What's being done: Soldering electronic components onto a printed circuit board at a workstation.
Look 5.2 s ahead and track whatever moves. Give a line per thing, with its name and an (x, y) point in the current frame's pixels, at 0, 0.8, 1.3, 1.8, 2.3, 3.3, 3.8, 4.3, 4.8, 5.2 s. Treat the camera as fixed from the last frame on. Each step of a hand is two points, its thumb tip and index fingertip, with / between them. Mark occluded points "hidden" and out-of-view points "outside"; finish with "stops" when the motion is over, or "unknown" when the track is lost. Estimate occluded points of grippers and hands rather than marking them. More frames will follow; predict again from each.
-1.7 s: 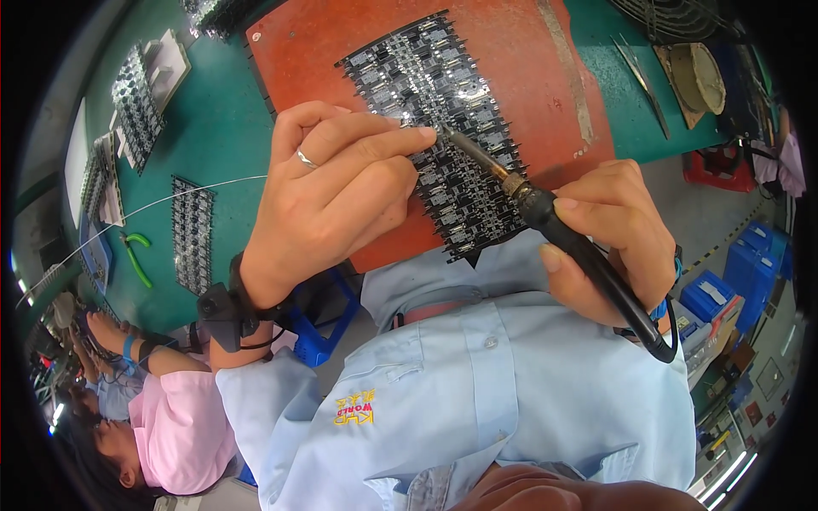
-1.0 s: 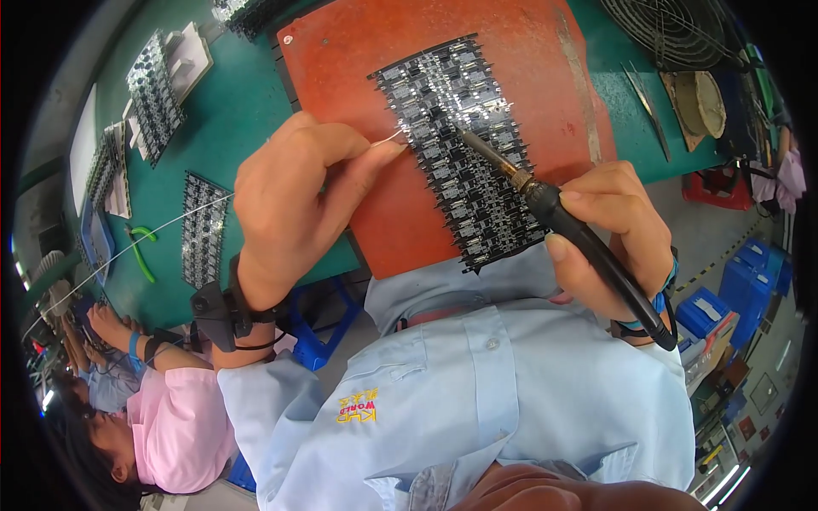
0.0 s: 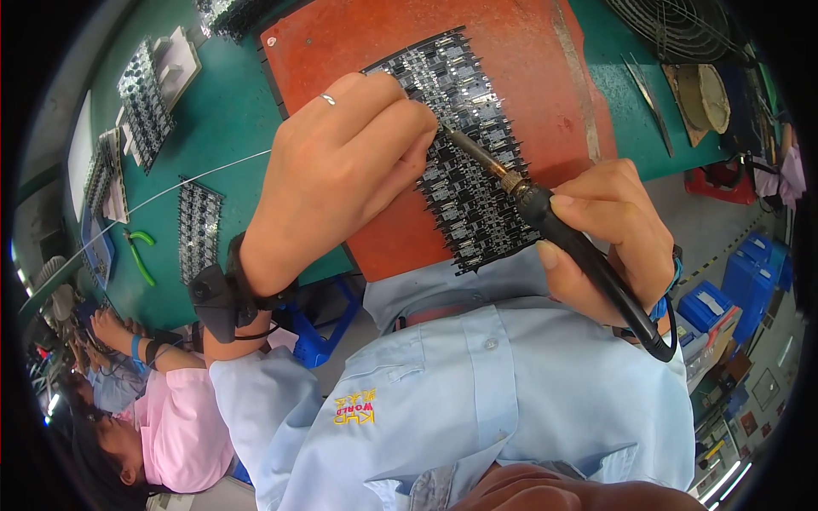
black soldering iron: (553, 226) (547, 228) (553, 225) (574, 207) (571, 198) (558, 205) (546, 215) (553, 209) (564, 206) (563, 190)
thin silver solder wire: (166, 190) (171, 193) (170, 192) (163, 196) (141, 187) (158, 160) (160, 159) (165, 157) (162, 158) (156, 161)
left hand: (415, 136)/(416, 126) (394, 164)/(401, 154) (392, 169)/(404, 163) (392, 172)/(398, 164) (369, 126)/(347, 115) (392, 117)/(402, 105) (385, 132)/(387, 119) (382, 165)/(391, 151) stops
right hand: (550, 241)/(563, 201) (542, 244)/(556, 204) (545, 244)/(562, 207) (561, 231)/(583, 189) (560, 222)/(580, 175) (557, 226)/(567, 180) (549, 230)/(556, 187) (553, 233)/(561, 191) (557, 230)/(570, 185) (557, 218)/(570, 163)

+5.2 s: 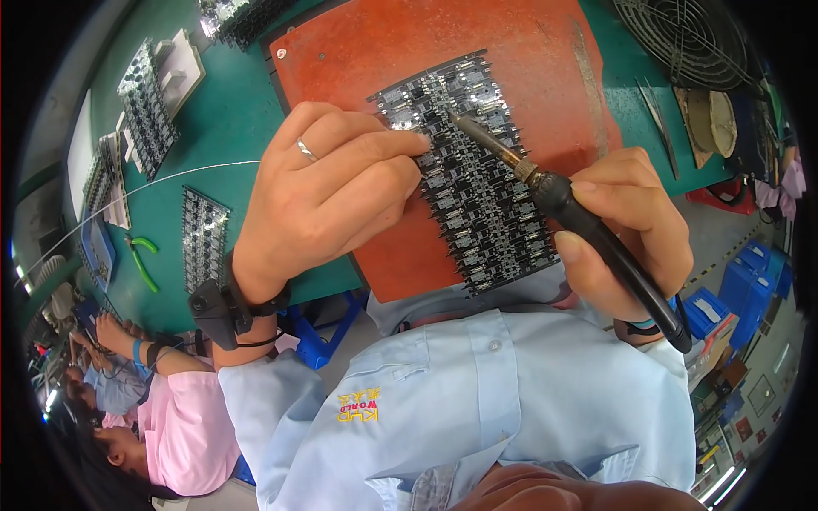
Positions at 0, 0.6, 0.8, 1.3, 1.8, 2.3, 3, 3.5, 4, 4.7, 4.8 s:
black soldering iron: (570, 213) (560, 213) (557, 215) (556, 213) (560, 242) (561, 248) (584, 230) (567, 217) (561, 215) stops
thin silver solder wire: (164, 179) (162, 207) (171, 206) (175, 179) (167, 188) (167, 184) (164, 172) (150, 193) (158, 188) (168, 156) (167, 159)
left hand: (393, 177)/(398, 168) (369, 127)/(352, 120) (388, 129)/(389, 119) (398, 123)/(410, 114) (390, 141)/(394, 135) (392, 186)/(397, 184) (396, 178)/(398, 175) (357, 158)/(329, 150) (379, 121)/(393, 111) (401, 108)/(413, 99) (403, 107)/(415, 99)
right hand: (563, 238)/(579, 189) (554, 234)/(568, 185) (554, 235)/(567, 187) (552, 234)/(565, 186) (549, 260)/(571, 217) (552, 263)/(572, 229) (564, 251)/(589, 210) (552, 241)/(574, 198) (556, 240)/(573, 188) unknown

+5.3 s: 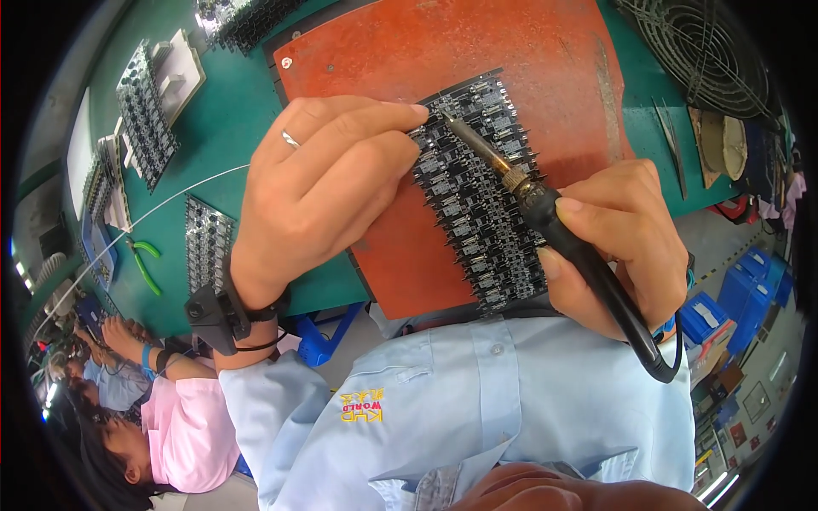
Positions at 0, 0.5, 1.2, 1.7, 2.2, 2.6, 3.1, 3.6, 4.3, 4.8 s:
black soldering iron: (556, 231) (563, 228) (561, 227) (639, 200) (643, 196) (635, 182) (572, 177) (582, 180) (608, 268) (599, 279)
thin silver solder wire: (166, 201) (168, 199) (164, 195) (153, 205) (111, 232) (164, 350) (179, 342) (203, 305) (233, 271) (266, 234)
black circuit board panel: (483, 194) (483, 194) (483, 194) (492, 200) (470, 185) (482, 140) (485, 126) (498, 122) stops
left hand: (393, 154)/(403, 137) (393, 166)/(402, 152) (389, 156)/(399, 150) (385, 155)/(398, 151) (354, 140)/(357, 133) (402, 255)/(407, 255) (420, 213)/(419, 211) (459, 235)/(480, 220) (440, 234)/(462, 222) (464, 208)/(481, 203)
right hand: (551, 247)/(566, 203) (555, 254)/(574, 201) (555, 253)/(576, 200) (626, 233)/(651, 193) (634, 211)/(649, 182) (625, 201)/(638, 170) (558, 188)/(565, 145) (570, 202)/(581, 153) (598, 285)/(615, 254) (585, 297)/(609, 266)

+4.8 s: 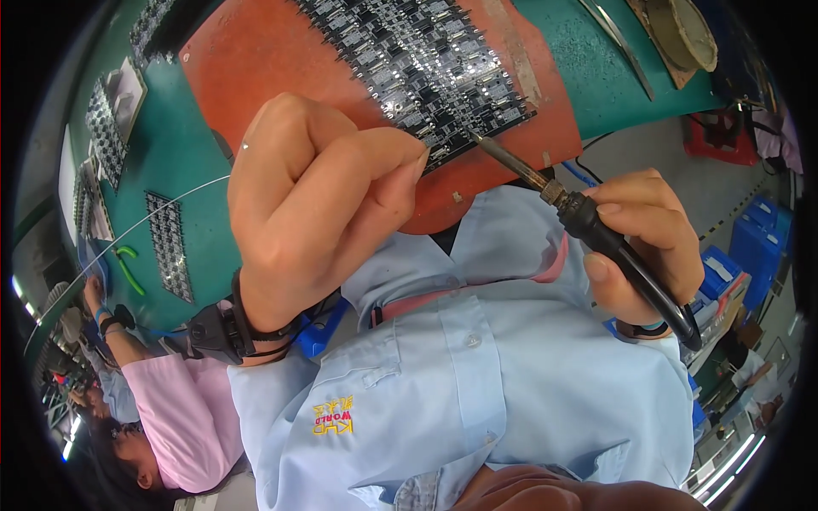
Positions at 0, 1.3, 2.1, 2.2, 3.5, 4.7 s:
black soldering iron: (592, 231) (572, 243) (589, 238) (596, 237) (577, 218) (586, 228)
thin silver solder wire: (160, 210) (158, 193) (158, 193) (156, 192) (139, 171) (142, 180)
left hand: (392, 156)/(400, 142) (398, 174)/(412, 170) (396, 177)/(407, 176) (396, 176)/(407, 175) (404, 129)/(420, 113) (388, 163)/(403, 156)
right hand: (577, 258)/(603, 210) (563, 261)/(584, 225) (574, 257)/(599, 221) (578, 255)/(607, 218) (567, 249)/(588, 191) (575, 246)/(598, 206)

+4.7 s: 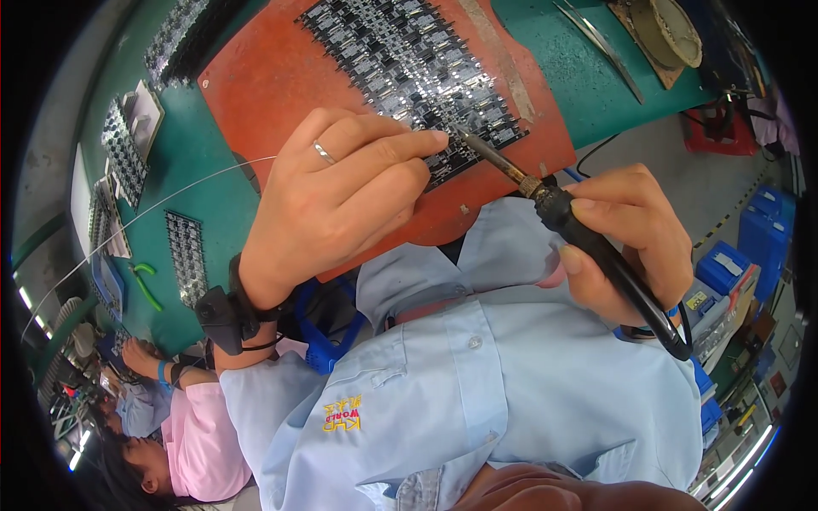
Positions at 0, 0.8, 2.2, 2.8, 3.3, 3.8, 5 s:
black soldering iron: (573, 229) (576, 221) (568, 205) (564, 211) (573, 217) (575, 209) (584, 192)
thin silver solder wire: (171, 195) hidden (160, 188) (163, 178) (166, 187) (165, 190) (149, 193)
right hand: (566, 246)/(581, 207) (566, 240)/(581, 198) (557, 227)/(573, 180) (561, 231)/(572, 178) (566, 239)/(580, 187) (566, 233)/(581, 180) (570, 214)/(586, 165)

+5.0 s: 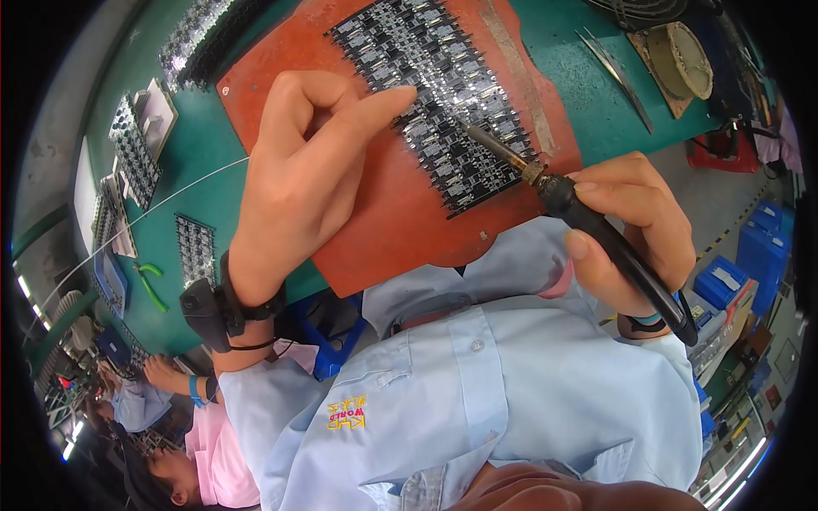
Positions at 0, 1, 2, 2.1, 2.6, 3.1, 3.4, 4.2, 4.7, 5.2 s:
black soldering iron: (579, 213) (573, 215) (562, 222) (568, 218) (573, 219) (587, 215) (598, 200) (562, 195) stops
thin silver solder wire: (166, 201) (178, 169) (175, 188) (173, 189) (173, 188) (169, 188) (164, 189) (159, 205) (172, 204) (171, 205)
left hand: (361, 130)/(396, 92) (413, 129)/(424, 117) (397, 165)/(411, 155) (397, 164)/(411, 155) (392, 167)/(405, 153) (391, 166)/(405, 151) (393, 158)/(402, 149) (408, 134)/(407, 117) (411, 132)/(415, 119) (412, 131)/(415, 121)
right hand: (565, 234)/(582, 189) (563, 235)/(576, 190) (549, 244)/(571, 196) (556, 241)/(577, 192) (563, 239)/(578, 192) (571, 237)/(593, 190) (581, 224)/(603, 176) (550, 217)/(564, 173) stops

